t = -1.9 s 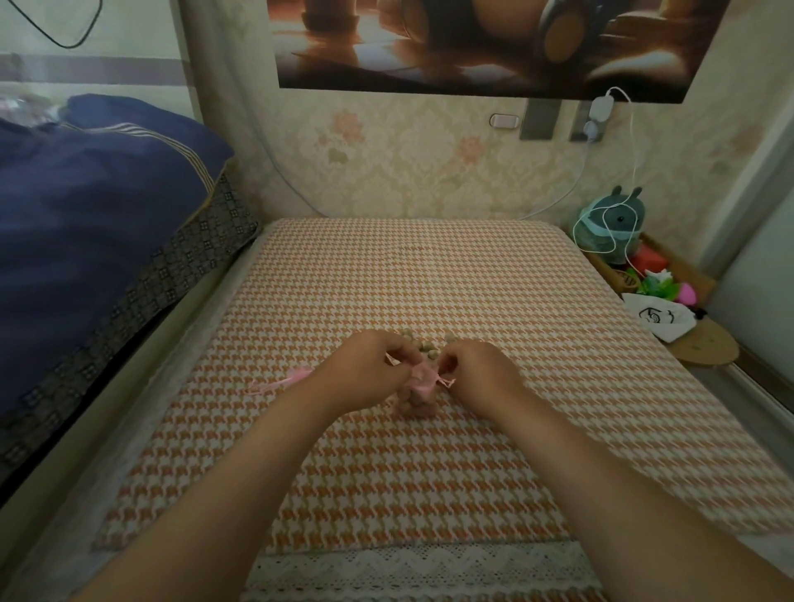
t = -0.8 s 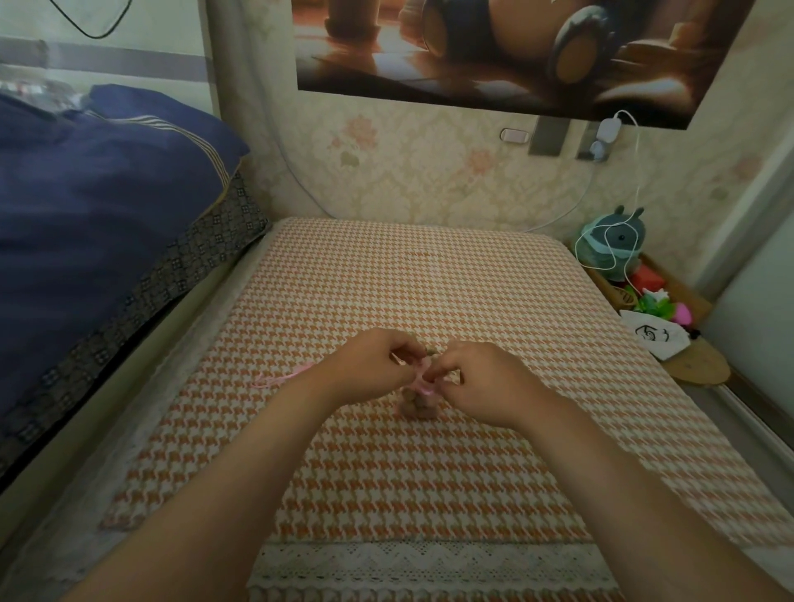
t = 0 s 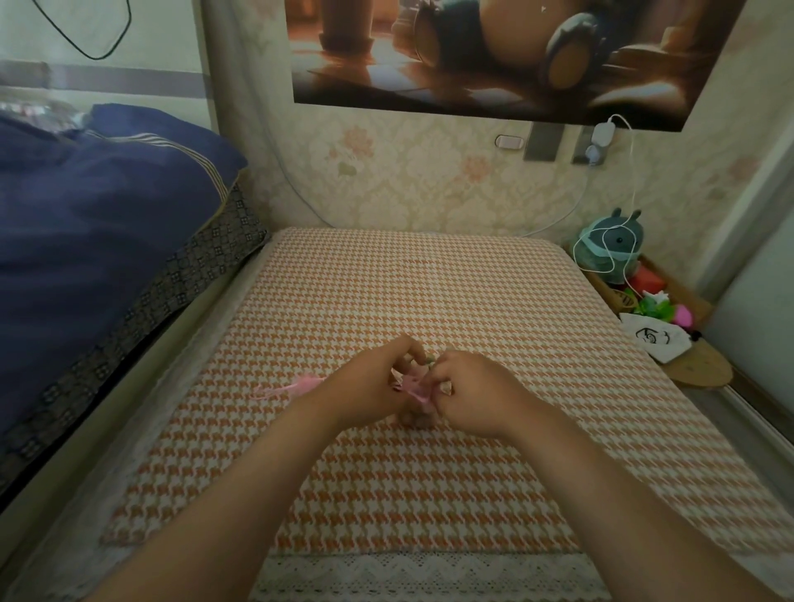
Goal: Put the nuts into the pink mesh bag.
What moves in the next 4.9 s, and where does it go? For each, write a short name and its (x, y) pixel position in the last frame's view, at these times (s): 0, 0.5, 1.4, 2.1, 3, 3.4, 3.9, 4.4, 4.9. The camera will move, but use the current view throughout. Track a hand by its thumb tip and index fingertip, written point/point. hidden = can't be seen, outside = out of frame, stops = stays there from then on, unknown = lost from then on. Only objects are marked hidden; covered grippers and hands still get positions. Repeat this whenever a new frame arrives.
pink mesh drawstring bag: (417, 400) (417, 399) (415, 408) (416, 399) (416, 400) (414, 400) (407, 390) (408, 383) (407, 392)
left hand: (424, 403)/(427, 367) (413, 373)/(420, 375) (417, 373)/(422, 370) (434, 402)/(431, 379) (405, 394)/(405, 373) (377, 372)/(370, 391) (352, 362)/(352, 384) (408, 378)/(391, 341) (419, 389)/(411, 382)
right hand: (421, 389)/(417, 393) (446, 379)/(436, 367) (417, 373)/(410, 367) (425, 382)/(412, 374) (426, 389)/(426, 396) (437, 383)/(458, 406) (447, 370)/(453, 390) (436, 367)/(435, 379) (406, 380)/(410, 376)

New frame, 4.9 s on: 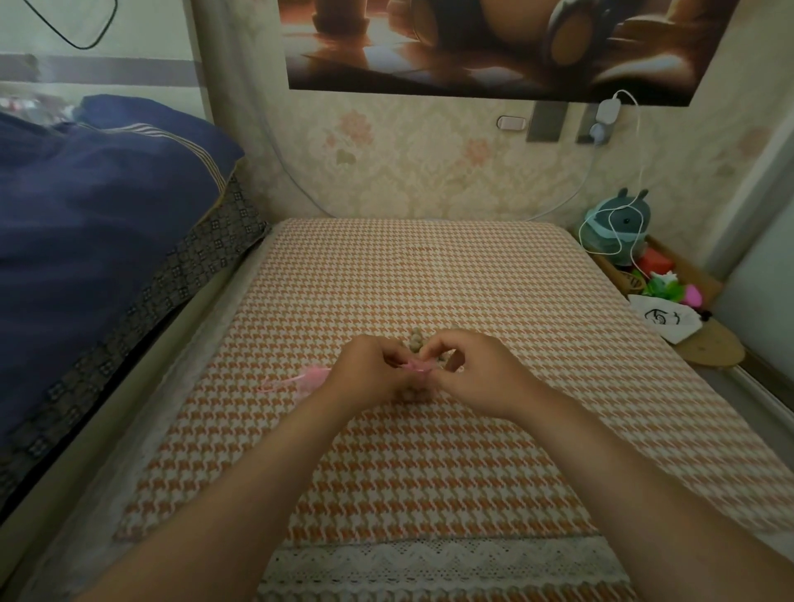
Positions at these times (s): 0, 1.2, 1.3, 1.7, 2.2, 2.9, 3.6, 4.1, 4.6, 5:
pink mesh drawstring bag: (418, 380) (420, 393) (420, 397) (422, 404) (421, 403) (412, 411) (413, 405) (414, 403) (416, 398) (405, 401)
left hand: (430, 376)/(421, 370) (432, 403)/(427, 375) (432, 401)/(426, 388) (430, 415)/(426, 398) (430, 410)/(435, 382) (418, 382)/(416, 383) (410, 396)/(413, 369) (393, 385)/(387, 400) (376, 383)/(379, 401) (387, 371)/(404, 386)
right hand: (417, 368)/(421, 364) (421, 379)/(425, 379) (422, 376)/(426, 379) (419, 386)/(419, 391) (419, 392)/(424, 389) (408, 387)/(413, 382) (412, 385)/(410, 359) (436, 380)/(446, 398) (452, 382)/(454, 395) (456, 378)/(451, 391)

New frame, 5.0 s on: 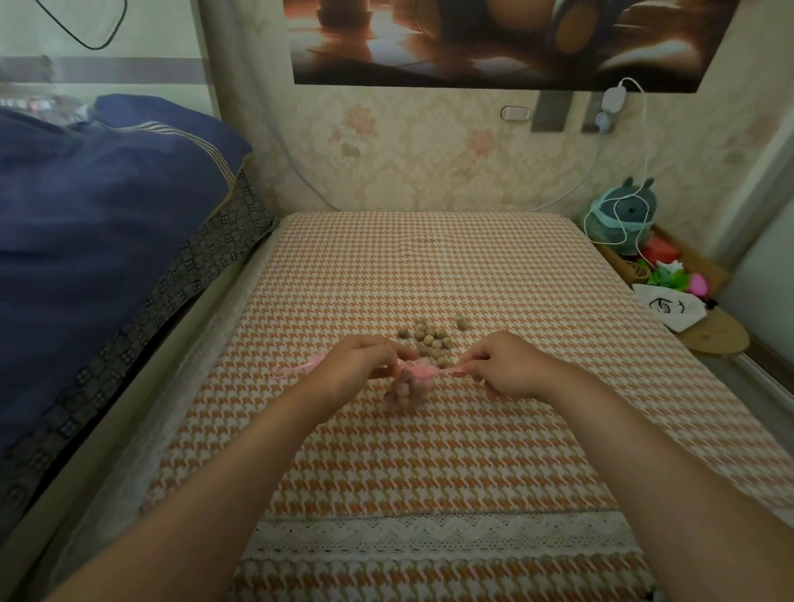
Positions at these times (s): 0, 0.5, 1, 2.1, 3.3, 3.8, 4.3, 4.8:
pink mesh drawstring bag: (409, 386) (427, 418) (419, 413) (412, 413) (389, 407) (394, 408) (411, 406) (412, 405)
left hand: (392, 357)/(408, 371) (422, 377)/(427, 393) (422, 375)/(423, 382) (426, 413)/(411, 394) (360, 399)/(343, 419) (387, 372)/(389, 388) (410, 378)/(407, 373) (413, 378)/(407, 365)
right hand: (459, 364)/(454, 377) (419, 359)/(420, 359) (426, 361)/(423, 360) (419, 381)/(416, 393) (388, 384)/(392, 390) (397, 378)/(398, 395) (408, 380)/(405, 380) (408, 370)/(403, 373)

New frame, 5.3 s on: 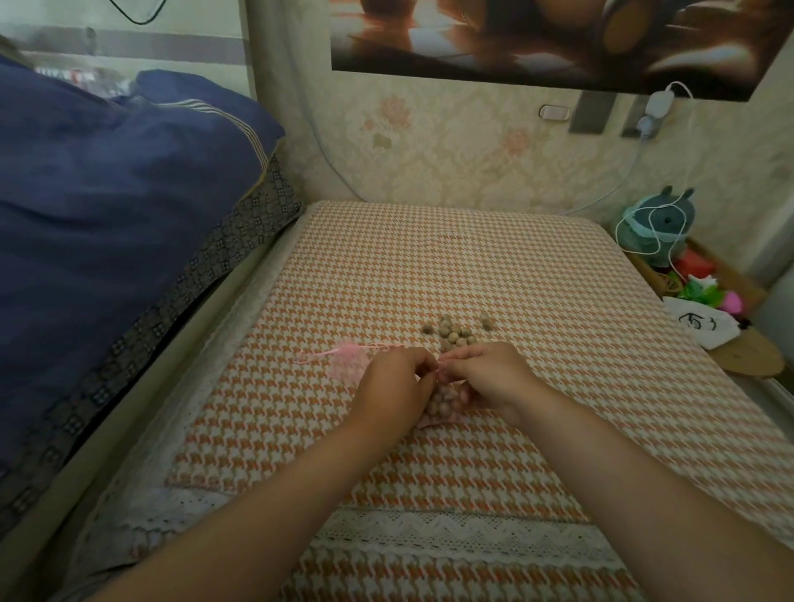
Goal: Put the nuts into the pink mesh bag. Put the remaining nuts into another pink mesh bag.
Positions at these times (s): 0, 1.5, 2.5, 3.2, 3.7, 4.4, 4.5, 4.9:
pink mesh drawstring bag: (444, 400) (443, 408) (437, 422) (397, 365) (281, 360) stops
pink mesh drawstring bag: (347, 361) (347, 361) (347, 361) (347, 361) (318, 358) (372, 358) (383, 359) (428, 371)
left hand: (432, 369)/(439, 365) (442, 377)/(440, 378) (416, 390)/(408, 399) (400, 379)/(390, 359) (280, 355)/(272, 345) (381, 350)/(376, 306) (391, 351)/(395, 329) (429, 370)/(425, 342)
right hand: (442, 366)/(438, 364) (447, 375)/(441, 387) (461, 403)/(463, 413) (414, 369)/(408, 373) (342, 344)/(346, 336) (392, 347)/(383, 336) (407, 344)/(401, 337) (430, 337)/(423, 348)

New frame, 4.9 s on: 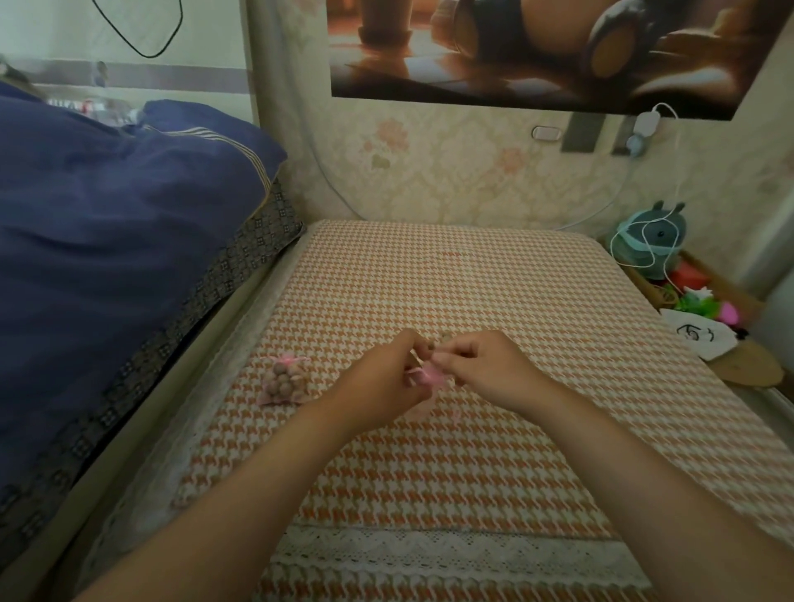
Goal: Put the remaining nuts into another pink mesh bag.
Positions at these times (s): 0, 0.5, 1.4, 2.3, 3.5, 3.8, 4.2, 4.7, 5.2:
pink mesh drawstring bag: (432, 389) (437, 388) (438, 393) (441, 410) (418, 372) (441, 377) (442, 375) (451, 387) (457, 376)
small round tan nut: hidden hidden hidden hidden hidden hidden (470, 327) (466, 361) (462, 397)
left hand: (432, 387)/(427, 359) (435, 368)/(435, 351) (418, 369)/(423, 373) (406, 372)/(428, 393) (409, 343)/(415, 355) (425, 352)/(430, 350) (430, 360)/(433, 352) (444, 368)/(445, 364) (449, 343)/(455, 337)
right hand: (433, 354)/(426, 365) (440, 370)/(439, 376) (436, 369)/(420, 382) (429, 392)/(442, 393) (486, 349)/(471, 347) (463, 372)/(470, 373) (465, 320)/(466, 313) (432, 358)/(430, 356) (466, 345)/(482, 368)

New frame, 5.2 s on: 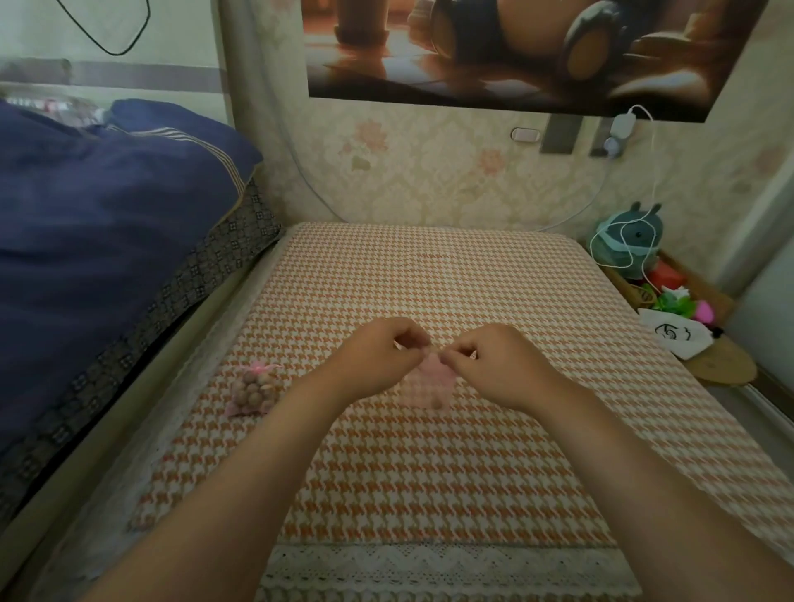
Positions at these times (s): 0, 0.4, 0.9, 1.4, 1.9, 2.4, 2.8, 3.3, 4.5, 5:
pink mesh drawstring bag: (429, 382) (450, 382) (443, 382) (441, 385) (387, 375) (371, 376) (367, 380) (388, 385) (400, 378) (402, 383)
small round tan nut: (437, 403) (457, 404) (451, 403) (448, 401) hidden hidden hidden hidden hidden hidden
left hand: (423, 348)/(429, 342) (424, 360)/(431, 368) (414, 338)/(416, 331) (452, 354)/(450, 355) (381, 341)/(385, 356) (362, 346)/(376, 346) (357, 350)/(369, 350) (381, 356)/(391, 350) (392, 352)/(402, 349) (397, 348)/(407, 347)
right hand: (440, 350)/(457, 373) (464, 350)/(480, 376) (454, 352)/(465, 373) (457, 355)/(448, 370) (437, 337)/(426, 333) (406, 352)/(388, 347) (400, 363)/(398, 362) (382, 356)/(389, 349) (434, 374)/(435, 372) (403, 344)/(406, 338)

